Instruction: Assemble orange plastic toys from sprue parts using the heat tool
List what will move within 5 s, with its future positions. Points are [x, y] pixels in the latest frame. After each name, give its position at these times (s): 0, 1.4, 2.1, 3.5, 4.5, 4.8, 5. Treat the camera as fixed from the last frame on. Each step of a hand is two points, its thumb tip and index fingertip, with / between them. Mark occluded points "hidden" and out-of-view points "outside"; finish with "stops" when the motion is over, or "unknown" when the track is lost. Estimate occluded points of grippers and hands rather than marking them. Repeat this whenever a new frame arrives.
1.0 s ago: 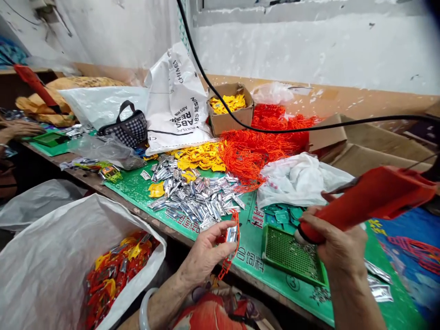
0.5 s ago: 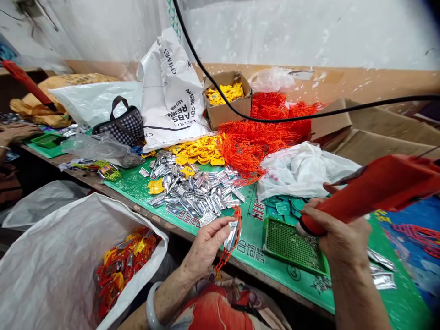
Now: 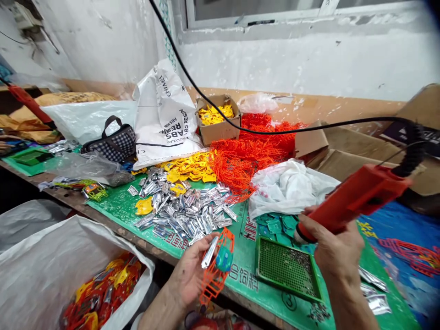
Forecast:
orange electric screwdriver: [351, 202] [346, 187] stops
orange plastic toy frame: [218, 266] [199, 256] [213, 254] [223, 244] [245, 243] [250, 250] [252, 252]
silver toy part: hidden hidden hidden [230, 247] [247, 264] [253, 269] [258, 274]
left hand: [215, 244]/[218, 237] [191, 247]/[198, 237] [209, 243]/[211, 239] [230, 249]/[233, 239] [237, 268]/[254, 268] [244, 274]/[258, 277] [243, 276]/[258, 279]
right hand: [300, 214]/[320, 204] [249, 229]/[247, 232] [227, 213]/[228, 207] [235, 249]/[224, 232] [251, 272]/[243, 273] [262, 283]/[253, 285] [263, 285]/[257, 284]

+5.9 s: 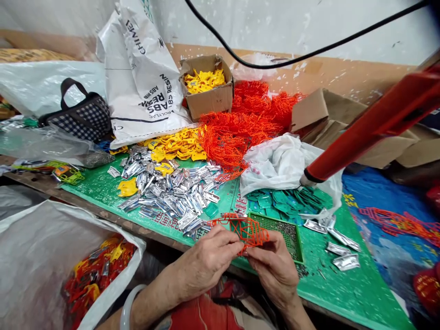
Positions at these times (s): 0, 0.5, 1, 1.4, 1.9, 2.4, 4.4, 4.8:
orange plastic toy frame: [239, 233] [241, 232] [246, 229] [247, 236] [246, 235] [240, 240] hidden [196, 240]
green screw tray: [279, 237] [279, 237] [279, 237] [279, 237] [279, 237] [279, 237] [252, 223] [257, 242]
left hand: [234, 253]/[249, 253] [235, 255]/[247, 256] [234, 251]/[246, 245] [225, 248]/[239, 243] [233, 249]/[241, 254] [222, 251]/[227, 264] unknown
right hand: [248, 253]/[247, 252] [249, 252]/[246, 252] [253, 246]/[245, 239] [254, 255]/[251, 250] [250, 252]/[249, 250] [237, 259]/[236, 257] [271, 202]/[267, 207] [276, 220]/[268, 227]

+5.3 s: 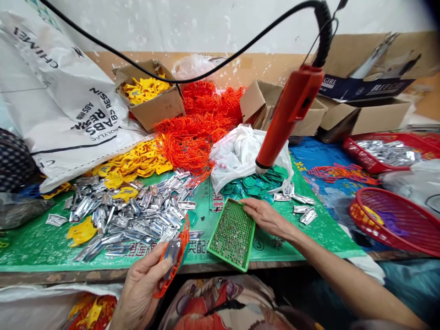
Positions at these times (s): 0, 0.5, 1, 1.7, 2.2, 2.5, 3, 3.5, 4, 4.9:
orange plastic toy frame: [175, 257] [178, 253] [182, 251] [184, 249] [189, 246] [191, 246] [189, 246] [188, 245] [192, 246] [193, 243]
green screw tray: [232, 234] [227, 223] [240, 223] [234, 222] [234, 218] [236, 217] [238, 212] [249, 216] [253, 226] [243, 222]
silver toy part: [171, 253] [173, 249] [180, 246] [183, 242] [188, 240] [190, 240] [188, 239] [187, 238] [192, 242] [192, 237]
left hand: [174, 254]/[170, 241] [176, 253]/[170, 239] [182, 250]/[176, 236] [185, 247]/[181, 235] [193, 246]/[186, 234] [194, 246]/[188, 233] [194, 246]/[185, 233] [194, 244]/[184, 231] [198, 244]/[191, 231] [198, 241]/[191, 230]
right hand: [245, 205]/[236, 207] [246, 199]/[237, 199] [256, 201]/[246, 201] [260, 202]/[251, 198] [264, 203]/[254, 200] [266, 204]/[257, 201] [269, 206]/[258, 207] [271, 207]/[259, 204] [272, 210]/[262, 206] [274, 206]/[266, 202]

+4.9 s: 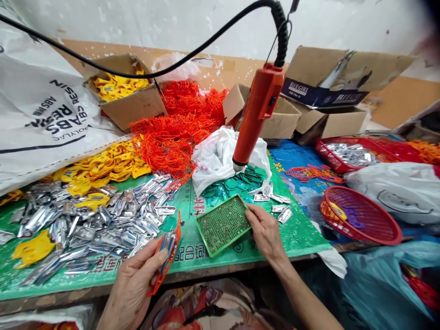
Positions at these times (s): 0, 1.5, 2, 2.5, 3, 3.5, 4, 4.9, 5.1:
orange electric screwdriver: [257, 115] [257, 115] [257, 115] [257, 115] [257, 115] [257, 115] [257, 115] [256, 148] [257, 170]
orange plastic toy frame: [167, 253] [172, 253] [169, 254] [173, 254] [169, 256] [181, 250] [185, 245] [188, 255] [188, 257]
green screw tray: [224, 225] [222, 226] [216, 223] [210, 221] [219, 224] [224, 228] [226, 225] stops
silver toy part: [166, 247] [172, 246] [169, 247] [173, 247] [168, 249] [182, 247] [186, 245] [191, 250] [191, 251]
left hand: [172, 251]/[166, 239] [176, 251]/[172, 238] [176, 251]/[169, 239] [181, 252]/[171, 237] [177, 254]/[169, 238] [185, 251]/[185, 239] [187, 249]/[193, 238] [191, 252]/[196, 247] [192, 252]/[199, 244]
right hand: [253, 208]/[246, 204] [250, 208]/[245, 207] [247, 208]/[242, 208] [245, 208]/[240, 212] [248, 211]/[243, 213] [251, 218]/[246, 222] [251, 214]/[249, 218] [231, 170]/[235, 154] [230, 185]/[236, 177]

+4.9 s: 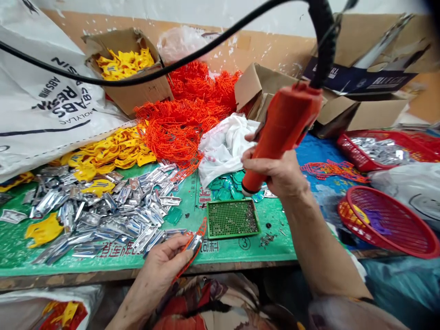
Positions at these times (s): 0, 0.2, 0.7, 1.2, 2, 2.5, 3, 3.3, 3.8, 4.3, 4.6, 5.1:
orange electric screwdriver: [280, 135] [278, 163] [272, 174] [269, 178] hidden hidden hidden hidden hidden hidden hidden [285, 188]
orange plastic toy frame: [192, 248] [192, 251] [193, 253] [194, 254] [191, 256] [192, 254] [190, 257] [190, 257] [191, 257] [190, 260] [187, 261] [186, 245]
silver toy part: [195, 244] [194, 245] [195, 247] [196, 247] [194, 247] [195, 245] [195, 244] [195, 245] [196, 244] [196, 246] [194, 244] [188, 233]
left hand: [195, 247]/[200, 241] [196, 246]/[203, 238] [197, 250]/[205, 240] [199, 252]/[207, 241] [200, 248]/[208, 248] [202, 248]/[208, 247] [203, 250]/[206, 246] [202, 251]/[208, 243] [203, 251]/[209, 242] [205, 251]/[209, 243] [201, 251]/[206, 241] [198, 235]/[199, 227]
right hand: [243, 161]/[249, 144] [241, 179]/[247, 170] [236, 190]/[242, 180] [233, 194]/[241, 183] [232, 221]/[243, 172] [214, 229]/[226, 176] [207, 235]/[217, 186] [209, 235]/[218, 186] [212, 235]/[222, 183] [211, 236]/[220, 188] [207, 234]/[217, 191] [242, 202]/[254, 171]

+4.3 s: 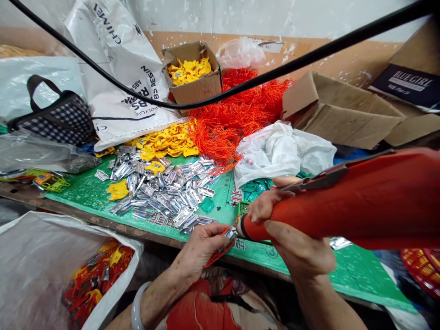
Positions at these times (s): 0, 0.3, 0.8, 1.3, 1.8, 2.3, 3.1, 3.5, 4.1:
orange electric screwdriver: [347, 204] [343, 205] [355, 195] [335, 199] [330, 199] [351, 195] [336, 200] [330, 199] [334, 222]
orange plastic toy frame: [223, 244] [221, 243] [222, 230] [225, 230] [225, 232] [227, 236] [230, 236] [229, 237] [227, 240]
silver toy part: [230, 234] [228, 232] [225, 220] [228, 220] [228, 223] [229, 227] [233, 227] [233, 228] [230, 231]
left hand: [238, 240]/[240, 236] [235, 239]/[238, 233] [235, 225]/[234, 218] [237, 226]/[237, 219] [237, 229]/[240, 222] [232, 234]/[242, 225] [238, 244]/[246, 222] [238, 244]/[245, 226] [240, 245]/[244, 237]
right hand: [267, 220]/[278, 183] [259, 220]/[272, 185] [289, 203]/[306, 177] [277, 206]/[292, 182] [274, 207]/[289, 190] [298, 210]/[310, 165] [275, 217]/[291, 169] [269, 218]/[281, 174] [246, 234]/[259, 195]

